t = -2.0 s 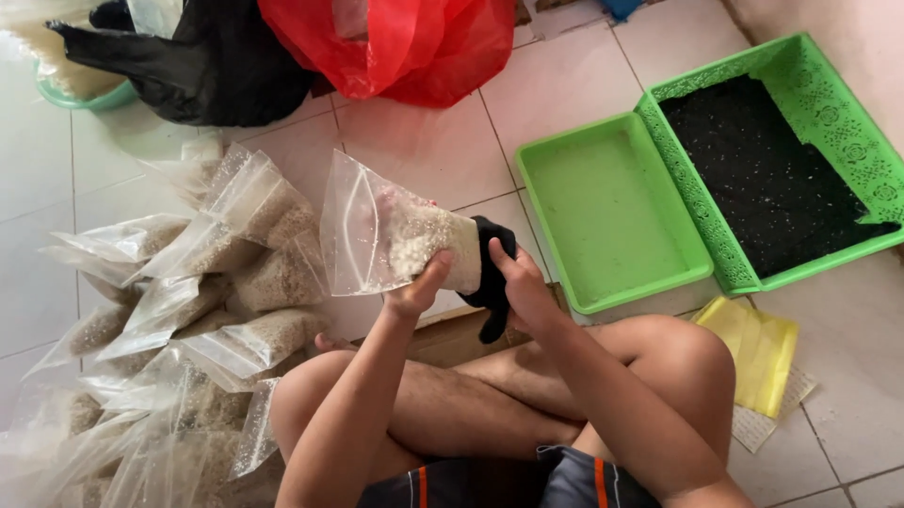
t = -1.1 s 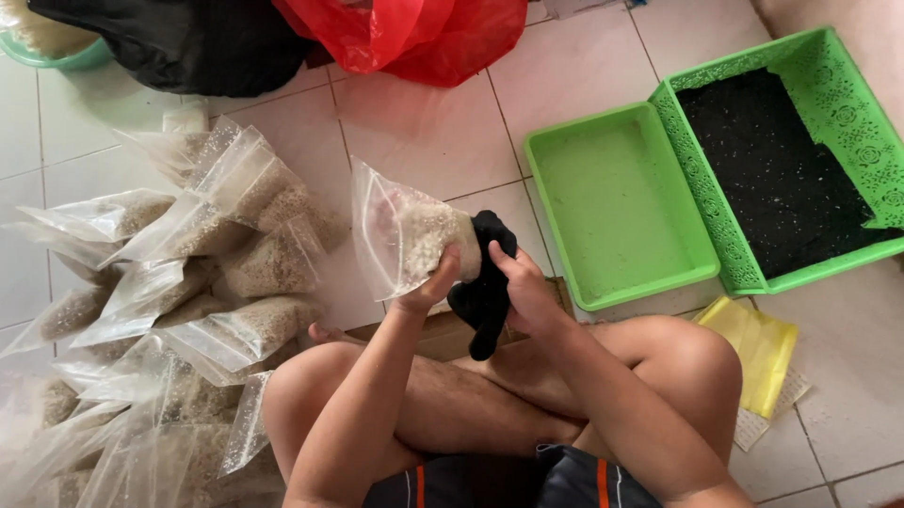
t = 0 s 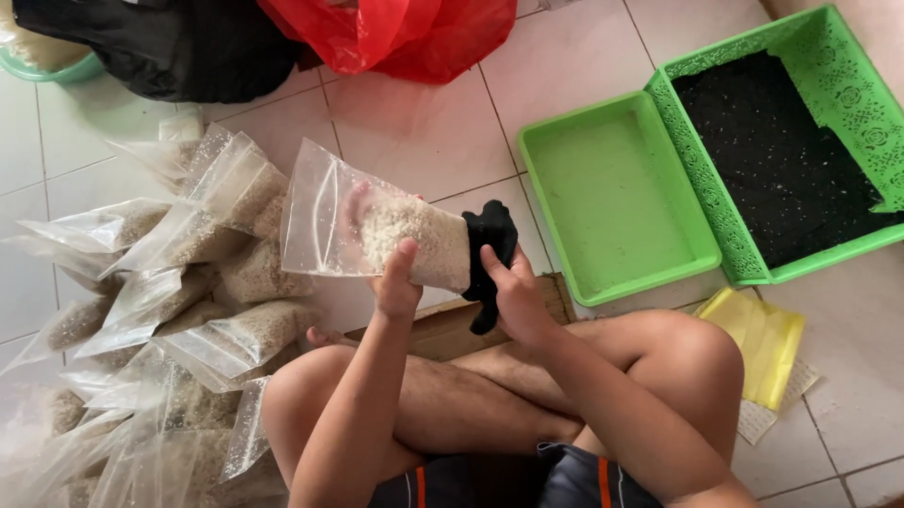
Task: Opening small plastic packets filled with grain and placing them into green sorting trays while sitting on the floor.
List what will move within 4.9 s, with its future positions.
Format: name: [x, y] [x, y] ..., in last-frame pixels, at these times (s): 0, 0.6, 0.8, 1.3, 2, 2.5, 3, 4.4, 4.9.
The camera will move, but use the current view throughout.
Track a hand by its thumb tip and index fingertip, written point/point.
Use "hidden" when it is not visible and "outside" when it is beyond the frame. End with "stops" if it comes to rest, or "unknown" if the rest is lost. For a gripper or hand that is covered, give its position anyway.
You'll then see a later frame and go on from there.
clear zip bag of grain: [384, 229] [460, 208] [450, 184] [418, 114] [398, 165] [327, 137] [338, 151] [354, 276] [386, 217]
black cloth: [489, 258] [516, 258] [539, 263] [554, 361] [536, 321] [532, 340] [621, 333] [532, 338] [532, 317]
left hand: [409, 237]/[343, 187] [418, 208]/[422, 163] [336, 173]/[404, 128] unknown
right hand: [483, 242]/[476, 242] [522, 230]/[515, 234] [567, 220]/[557, 225] [649, 345]/[588, 312] [470, 408]/[483, 398] [502, 386]/[500, 362] [582, 379]/[597, 337] [549, 317]/[519, 277] [506, 355]/[505, 375]

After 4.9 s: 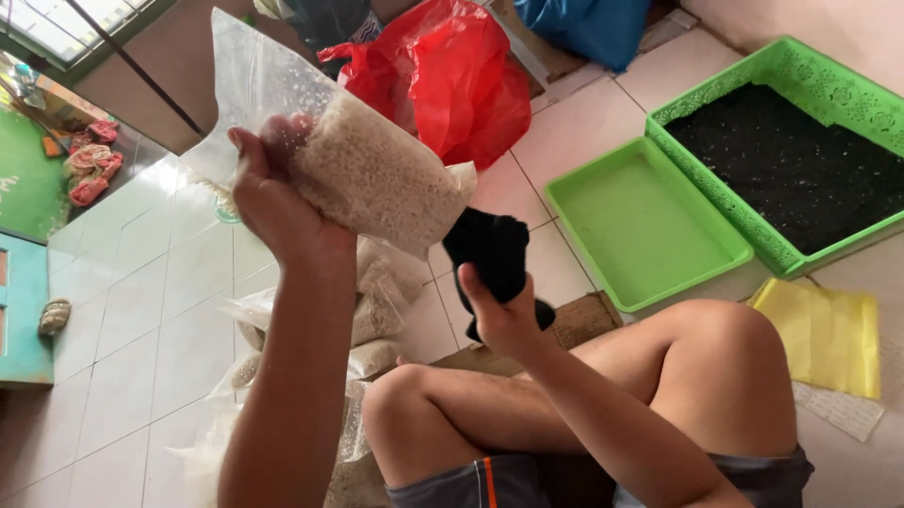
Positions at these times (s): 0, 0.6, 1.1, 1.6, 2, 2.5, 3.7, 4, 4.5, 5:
clear zip bag of grain: [346, 152] [375, 157] [374, 158] [375, 177] [409, 203] [410, 197] [473, 246] [480, 229] [493, 240] [483, 241]
black cloth: [492, 258] [458, 312] [477, 267] [527, 259] [477, 217] [476, 298] [464, 304] [511, 311] [456, 316] [421, 287]
left hand: [222, 126]/[278, 132] [257, 149]/[308, 141] [264, 154]/[318, 147] [300, 151]/[366, 165] [361, 183]/[414, 192] [358, 184]/[407, 187] [458, 242]/[466, 240] [521, 329]/[492, 303] [467, 304]/[444, 280] [463, 249]/[462, 246]
right hand: [466, 274]/[468, 288] [459, 284]/[448, 268] [447, 271]/[448, 273] [580, 234]/[533, 211] [470, 234]/[454, 193] [501, 240]/[471, 250] [497, 224]/[496, 221] [500, 208]/[500, 208] [519, 216]/[519, 217] [511, 231]/[507, 226]

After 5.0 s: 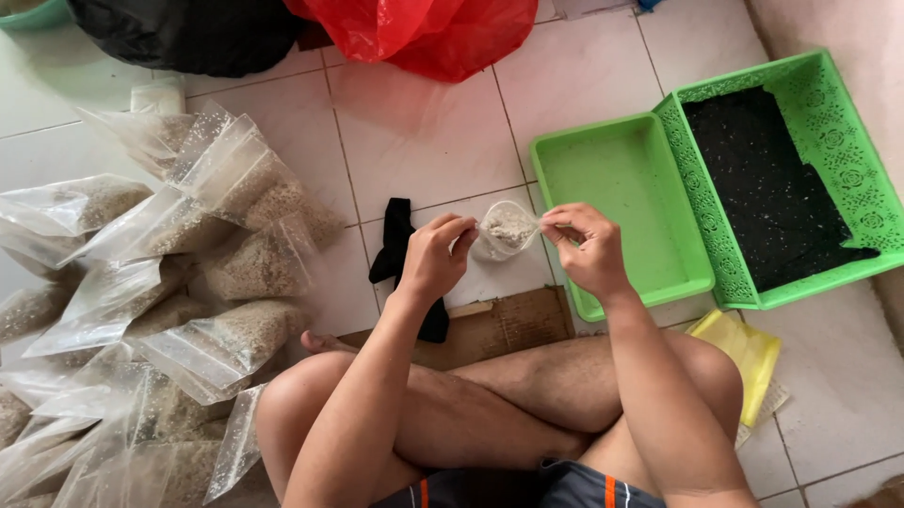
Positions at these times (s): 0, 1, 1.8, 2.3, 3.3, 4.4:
clear zip bag of grain: [506, 230] [485, 254] [487, 254] [490, 253] [491, 254] [498, 254]
left hand: [475, 231]/[477, 229] [469, 251]/[472, 245] [476, 244]/[478, 238] [474, 250]/[477, 244] [481, 246]/[477, 229] [484, 245]/[486, 233]
right hand: [543, 227]/[543, 222] [502, 248]/[499, 240] [496, 245]/[498, 243] [493, 245]/[497, 243] [497, 244]/[503, 245] [508, 245]/[516, 246]

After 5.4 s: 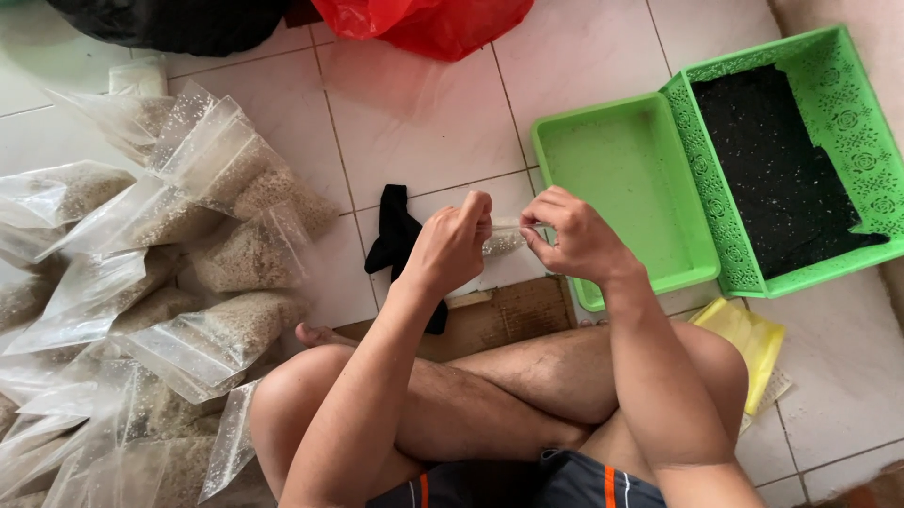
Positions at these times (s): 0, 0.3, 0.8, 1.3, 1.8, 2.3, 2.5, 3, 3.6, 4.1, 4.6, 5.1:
clear zip bag of grain: [503, 238] [504, 239] [506, 240] [504, 234] [509, 231] [510, 230] [509, 231] [513, 239] [518, 227] [524, 221] [527, 220] [514, 221]
left hand: [484, 228]/[485, 214] [488, 228]/[491, 215] [494, 232]/[492, 219] [505, 225]/[486, 192] [510, 210]/[498, 223] [502, 230]/[504, 245] [496, 233]/[494, 249] [505, 240]/[511, 248] [508, 233]/[504, 207] [498, 213]/[504, 211] [493, 219]/[508, 210] [466, 214]/[466, 216]
right hand: [524, 228]/[528, 229] [522, 232]/[525, 230] [518, 229]/[527, 234] [510, 233]/[515, 233] [522, 221]/[515, 222] [531, 226]/[527, 220] [533, 221]/[531, 223] [540, 236]/[535, 222] [534, 227]/[536, 228] [527, 217]/[532, 214] [524, 220]/[529, 216] [552, 212]/[553, 211]

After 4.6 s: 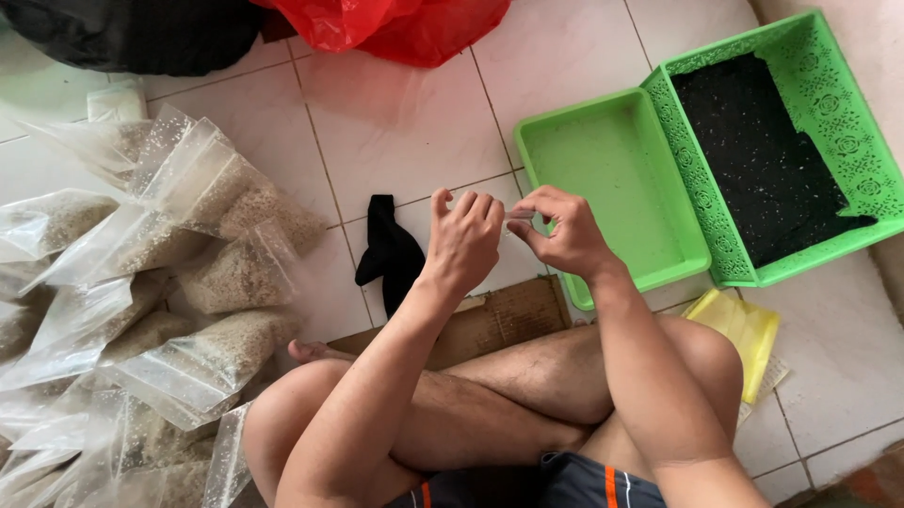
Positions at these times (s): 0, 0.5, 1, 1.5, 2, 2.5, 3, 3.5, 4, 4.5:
clear zip bag of grain: [511, 223] [501, 226] [504, 231] [499, 228] [491, 230] [500, 226] [504, 229] [508, 224] [542, 243] [571, 248]
left hand: [478, 224]/[492, 214] [451, 221]/[450, 223] [478, 229]/[473, 225] [492, 220]/[492, 218] [487, 218]/[488, 224] [493, 225]/[496, 224] [494, 224]/[499, 223] [492, 230]/[493, 223] [504, 241]/[499, 226] [490, 220]/[494, 217]
right hand: [508, 224]/[512, 219] [536, 214]/[537, 213] [533, 228]/[531, 212] [511, 222]/[515, 222] [504, 220]/[511, 224] [511, 220]/[522, 224] [516, 225]/[524, 227] [534, 217]/[536, 216] [552, 246]/[559, 199] [504, 340]/[508, 335]

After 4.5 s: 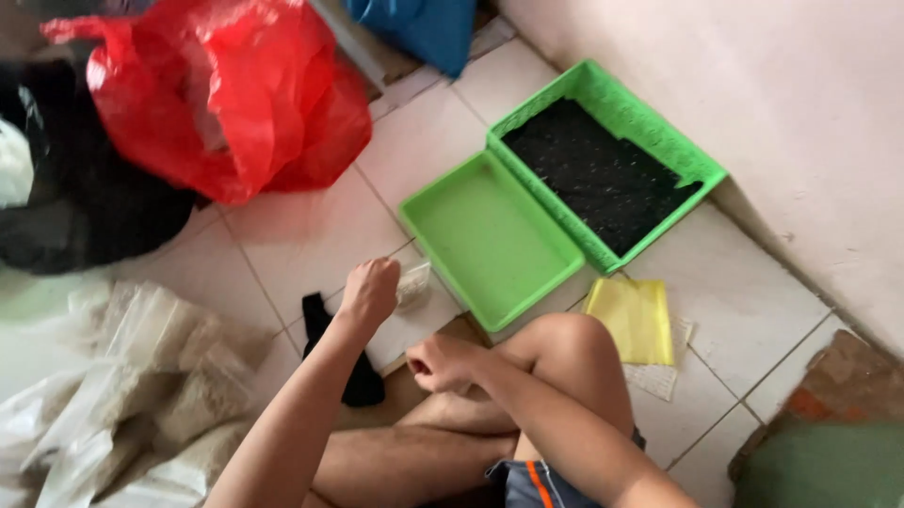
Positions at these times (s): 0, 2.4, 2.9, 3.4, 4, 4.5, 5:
clear zip bag of grain: [411, 285] [576, 83] [585, 67] [606, 57] [606, 57] [589, 74] [416, 278]
left hand: [386, 287]/[389, 283] [583, 120]/[544, 103] [588, 126]/[561, 91] [546, 153]/[544, 146] [414, 310]/[408, 306] [412, 288]/[404, 282] [449, 298]/[356, 266]

